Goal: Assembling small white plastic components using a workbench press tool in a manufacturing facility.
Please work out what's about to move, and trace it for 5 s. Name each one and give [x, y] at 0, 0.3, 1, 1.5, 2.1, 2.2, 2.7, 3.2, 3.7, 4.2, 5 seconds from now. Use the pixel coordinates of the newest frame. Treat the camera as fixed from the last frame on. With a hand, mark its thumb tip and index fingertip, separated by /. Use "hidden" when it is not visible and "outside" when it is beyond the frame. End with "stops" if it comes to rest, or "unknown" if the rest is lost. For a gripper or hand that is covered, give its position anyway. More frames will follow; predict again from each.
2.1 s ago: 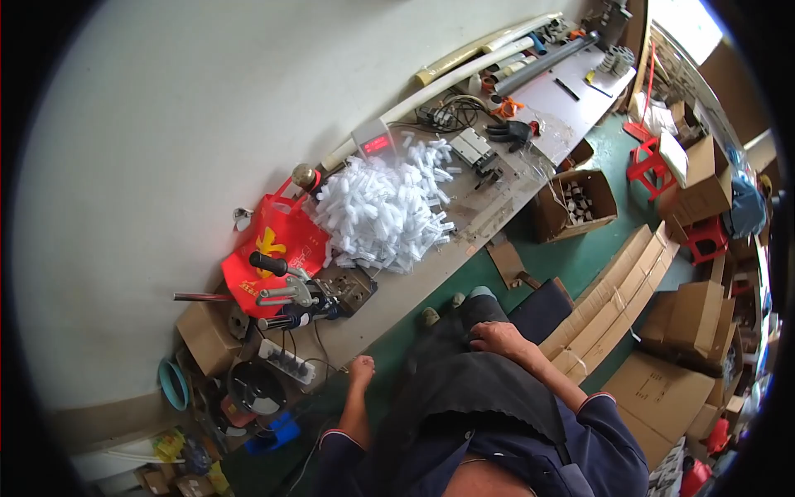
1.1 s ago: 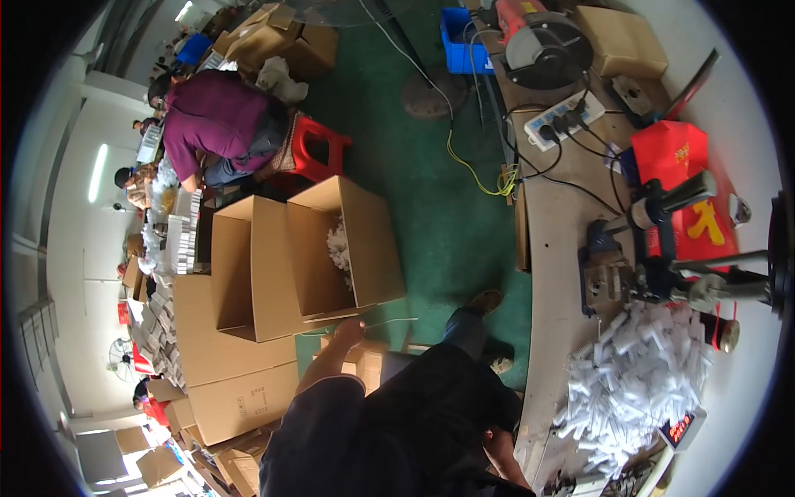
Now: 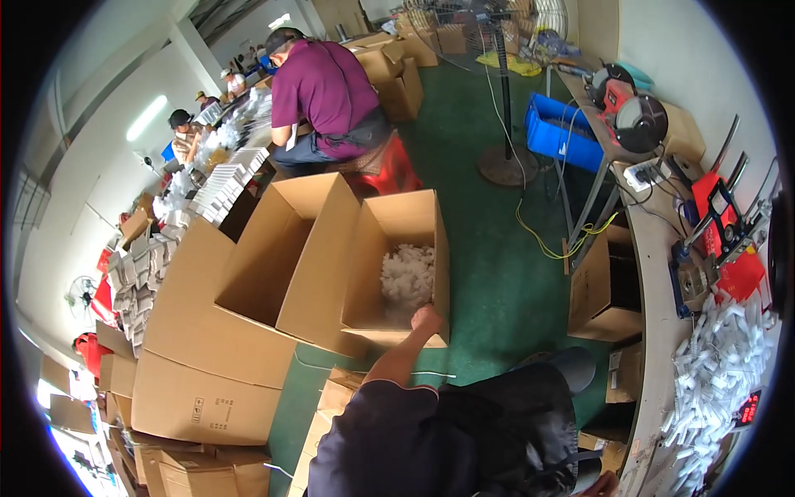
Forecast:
open cardboard box of white brushes: [397, 267] [402, 264] [498, 283] [539, 272] [555, 279] stops
small white wire brush: hidden hidden hidden hidden [662, 395] [662, 395] [662, 395] [662, 395] [667, 412] [673, 417] [657, 465]
left hand: [435, 314]/[427, 307] [420, 308]/[419, 308] [566, 302]/[556, 307] [569, 309]/[565, 307] [583, 349]/[586, 344] [595, 364]/[598, 361] [595, 425]/[598, 426] [666, 424]/[676, 431] [669, 431]/[676, 436] [676, 432]/[684, 435] [656, 493]/[655, 492]
right hand: [605, 462]/[605, 461] [621, 482]/[621, 482] [614, 486]/[618, 488] [615, 473]/[621, 477] [615, 480]/[618, 486] [619, 474]/[623, 480] [618, 474]/[621, 481] [621, 471]/[620, 478] [622, 472]/[622, 477] [618, 476]/[619, 483] outside

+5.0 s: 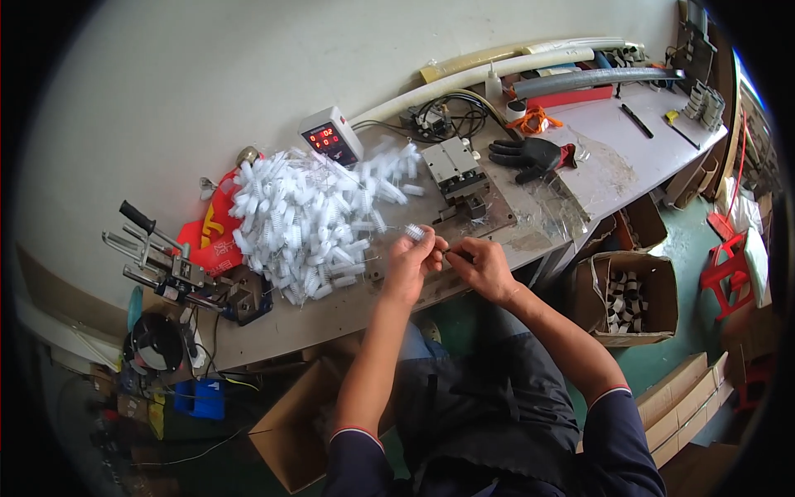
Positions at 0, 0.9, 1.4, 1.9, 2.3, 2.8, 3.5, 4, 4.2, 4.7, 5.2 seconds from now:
small white wire brush: [416, 234] [478, 215] [485, 215] [486, 213] [479, 219] [477, 219] [483, 224] [469, 212] [465, 212] [462, 220] [473, 222]
left hand: [429, 232]/[430, 231] [422, 196]/[419, 190] [426, 198]/[424, 192] [427, 197]/[422, 190] [425, 202]/[421, 193] [425, 202]/[421, 193] [422, 198]/[416, 199] [446, 219]/[439, 219] [444, 223]/[439, 221] [444, 233]/[437, 234] [457, 241]/[452, 241]
right hand: [452, 257]/[456, 256] [486, 238]/[492, 242] [484, 236]/[492, 241] [484, 235]/[493, 242] [478, 237]/[488, 242] [478, 235]/[487, 242] [476, 230]/[487, 241] [478, 228]/[488, 239] [479, 228]/[489, 239] [479, 226]/[479, 221] [483, 221]/[483, 228]

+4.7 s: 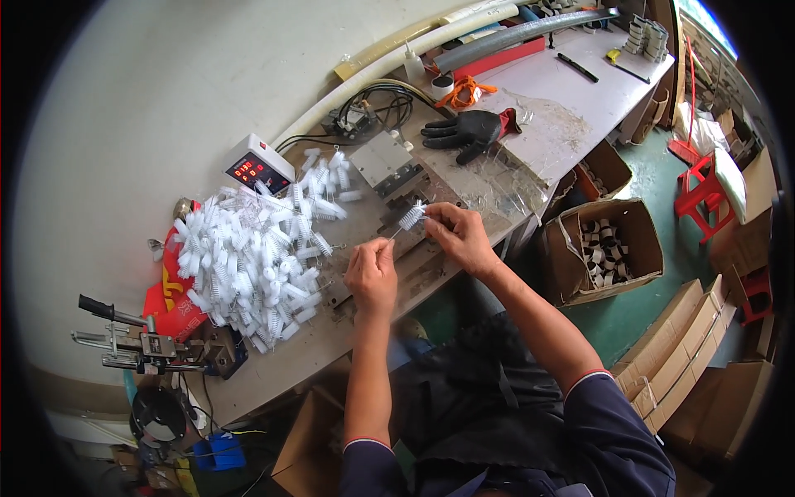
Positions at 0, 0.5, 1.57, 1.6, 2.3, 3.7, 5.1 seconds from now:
small white wire brush: [411, 217] [423, 217] [340, 350] [333, 353] [220, 340] [220, 343] hidden
press lever with black grip: [97, 306] [97, 306] [97, 306] [97, 306] hidden [169, 282] [208, 270]
left hand: [391, 241]/[384, 245] [407, 245]/[402, 247] [343, 353]/[347, 347] [334, 359]/[338, 354] [224, 346]/[221, 344] [222, 348]/[220, 347] [226, 340]/[226, 339]
right hand: [427, 224]/[426, 217] [431, 216]/[433, 223] [337, 342]/[334, 338] [330, 350]/[326, 344] [148, 285]/[159, 276] [169, 277]/[184, 258] [218, 265]/[224, 253]

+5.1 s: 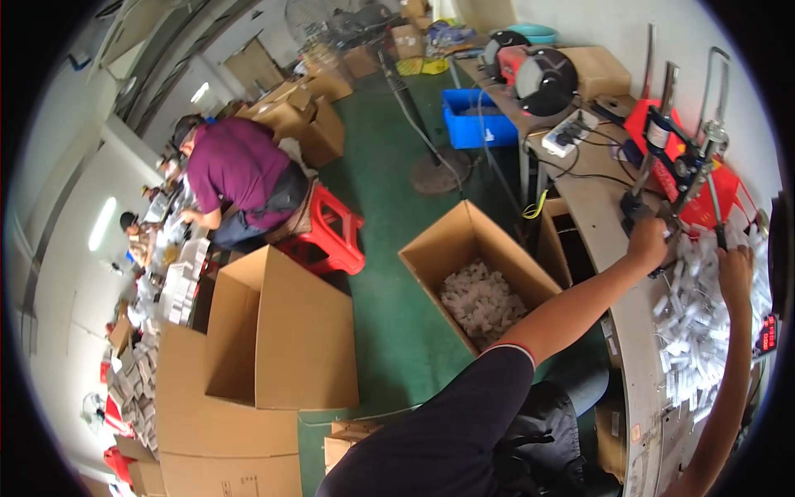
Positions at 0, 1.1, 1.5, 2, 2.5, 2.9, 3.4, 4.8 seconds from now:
small white wire brush: hidden [589, 251] [515, 271] hidden hidden hidden hidden hidden
small white wire brush: hidden hidden hidden [691, 394] [685, 387] [680, 411] [679, 448] [670, 493]
small white wire brush: hidden hidden hidden [672, 388] [674, 382] [674, 386] hidden [690, 456]
press lever with black grip: [723, 242] [735, 142] [731, 94] stops
left hand: [660, 235]/[661, 236] [586, 258]/[591, 251] [505, 266]/[507, 252] [640, 380]/[648, 380] [666, 378]/[675, 372] [664, 382]/[674, 377] [670, 408]/[679, 407] [701, 442]/[708, 442]
right hand: [722, 251]/[727, 259] [750, 309]/[761, 289] [667, 449]/[669, 448] [683, 431]/[683, 433] [675, 405]/[678, 406] [666, 434]/[665, 433] [656, 467]/[655, 467] outside

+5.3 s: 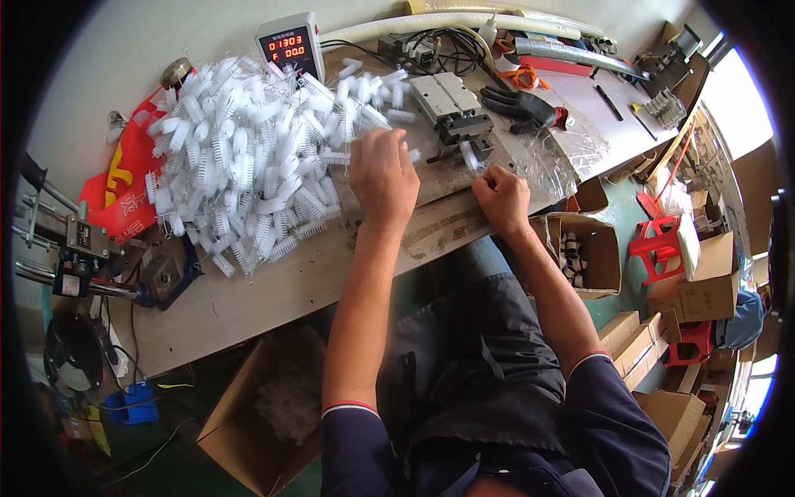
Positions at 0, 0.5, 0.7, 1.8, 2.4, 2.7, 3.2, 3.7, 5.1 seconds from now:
small white wire brush: [470, 157] [469, 154] [470, 155] [461, 147] [463, 160] [470, 165] [471, 169] [466, 180] [420, 162]
small white wire brush: [412, 155] [414, 153] [415, 153] hidden [421, 150] [425, 154] [421, 153] [413, 159] [448, 165]
left hand: [404, 145]/[403, 133] [409, 146]/[409, 134] [411, 147]/[411, 135] [434, 164]/[437, 157] [430, 169]/[439, 163] [439, 174]/[450, 173] [440, 174]/[447, 172] [452, 184]/[467, 171] [451, 166]/[448, 163]
right hand: [479, 180]/[484, 186] [480, 177]/[485, 182] [481, 176]/[485, 182] [473, 172]/[479, 184] [474, 176]/[476, 155] [476, 173]/[475, 157] [481, 174]/[476, 163] [477, 178]/[471, 182] [461, 190]/[457, 191]

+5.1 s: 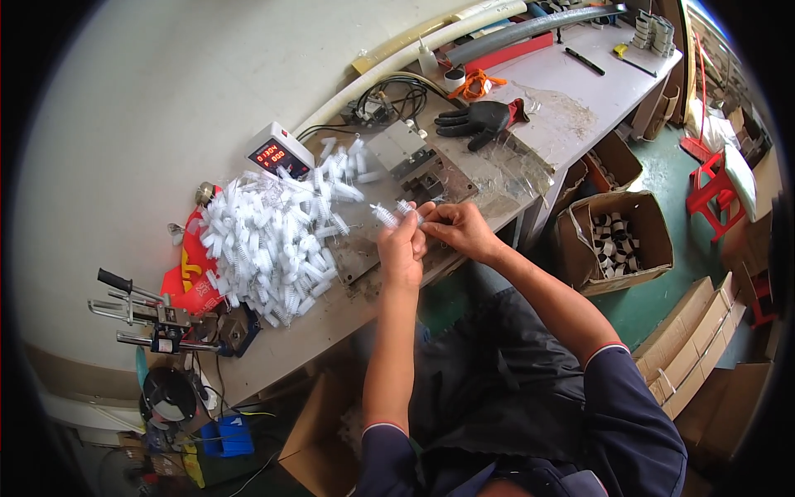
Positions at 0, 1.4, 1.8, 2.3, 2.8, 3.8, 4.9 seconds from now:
small white wire brush: [384, 216] [376, 210] [386, 211] [416, 210] [385, 219] [429, 222] [228, 351]
small white wire brush: [407, 210] [428, 191] [434, 190] [435, 192] [412, 191] hidden hidden
left hand: [411, 210]/[412, 206] [372, 212]/[368, 197] [373, 207]/[368, 189] [400, 203]/[399, 198] [387, 215]/[389, 205] [421, 227]/[421, 215] [229, 352]/[223, 353]
right hand: [426, 227]/[428, 227] [439, 202]/[446, 205] [435, 198]/[445, 203] [434, 196]/[444, 200] [442, 189]/[443, 192] [432, 205]/[427, 203] [245, 302]/[233, 290]

